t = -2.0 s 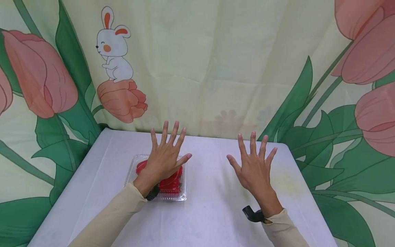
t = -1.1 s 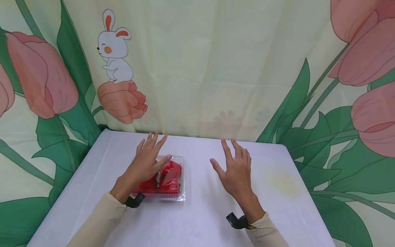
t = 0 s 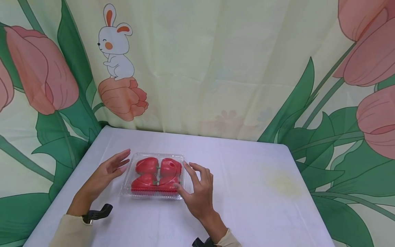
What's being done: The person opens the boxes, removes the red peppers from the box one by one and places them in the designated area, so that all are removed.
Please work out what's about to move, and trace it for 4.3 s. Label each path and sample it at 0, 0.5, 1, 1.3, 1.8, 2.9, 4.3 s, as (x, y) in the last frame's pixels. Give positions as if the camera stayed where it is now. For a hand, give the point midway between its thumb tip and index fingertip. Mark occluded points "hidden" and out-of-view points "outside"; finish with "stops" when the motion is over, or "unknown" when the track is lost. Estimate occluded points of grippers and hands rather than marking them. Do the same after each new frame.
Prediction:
left hand: (129, 160) (126, 166) (127, 169) (127, 170) (127, 170) (129, 171) (131, 173)
right hand: (181, 173) (152, 194) (137, 202) (140, 200) (142, 197) (142, 194) (145, 181)

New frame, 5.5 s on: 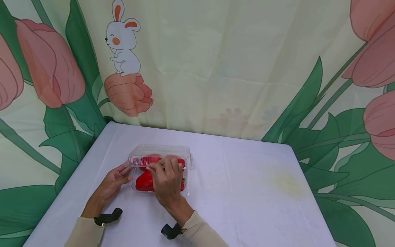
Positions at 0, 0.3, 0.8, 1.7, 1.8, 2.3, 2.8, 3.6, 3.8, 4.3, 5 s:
clear plastic clamshell box: (160, 169) (160, 168) (161, 167) (161, 164) stops
right hand: (150, 165) (152, 160) (163, 149) (184, 134) (185, 133) (191, 130) (193, 129) (192, 132) (192, 135) (192, 138) (192, 142)

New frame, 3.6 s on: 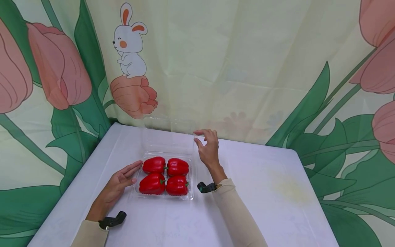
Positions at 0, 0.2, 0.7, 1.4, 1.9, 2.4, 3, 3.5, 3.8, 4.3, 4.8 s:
right hand: (196, 135) (196, 138) (196, 140) (196, 145) (196, 145) (197, 142) (185, 152) (177, 161) (175, 165) stops

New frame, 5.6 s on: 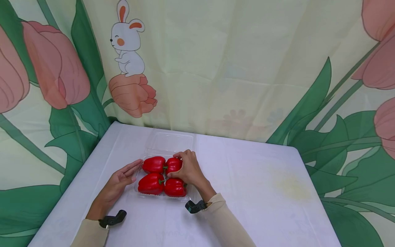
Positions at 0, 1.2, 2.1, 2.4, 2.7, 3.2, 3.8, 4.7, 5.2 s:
red bell pepper: (176, 165) (185, 156) (203, 156) (206, 159) (207, 162) stops
right hand: (172, 166) (183, 156) (201, 155) (205, 158) (206, 161) (206, 163) (206, 161) (194, 166) (181, 177)

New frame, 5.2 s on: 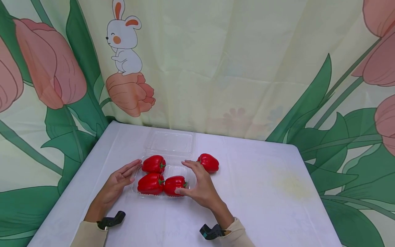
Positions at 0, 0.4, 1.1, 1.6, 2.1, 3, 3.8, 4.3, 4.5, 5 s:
red bell pepper: (175, 186) (175, 186) (175, 186) (175, 186) (175, 181) (184, 173) (203, 163) (214, 160) (218, 160) (228, 161)
right hand: (180, 177) (173, 183) (173, 187) (173, 186) (173, 182) (182, 173) (201, 162) (213, 159) (217, 159) (228, 158)

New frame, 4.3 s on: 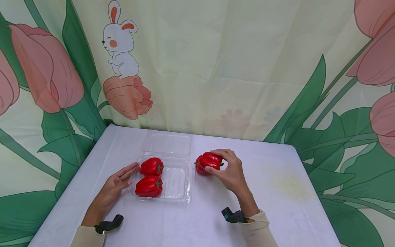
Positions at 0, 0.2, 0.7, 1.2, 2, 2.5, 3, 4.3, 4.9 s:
red bell pepper: (211, 161) (215, 161) (226, 162) (232, 164) stops
right hand: (210, 161) (214, 161) (226, 160) (233, 160) (235, 162) (235, 162) (235, 158) (218, 158) (204, 162)

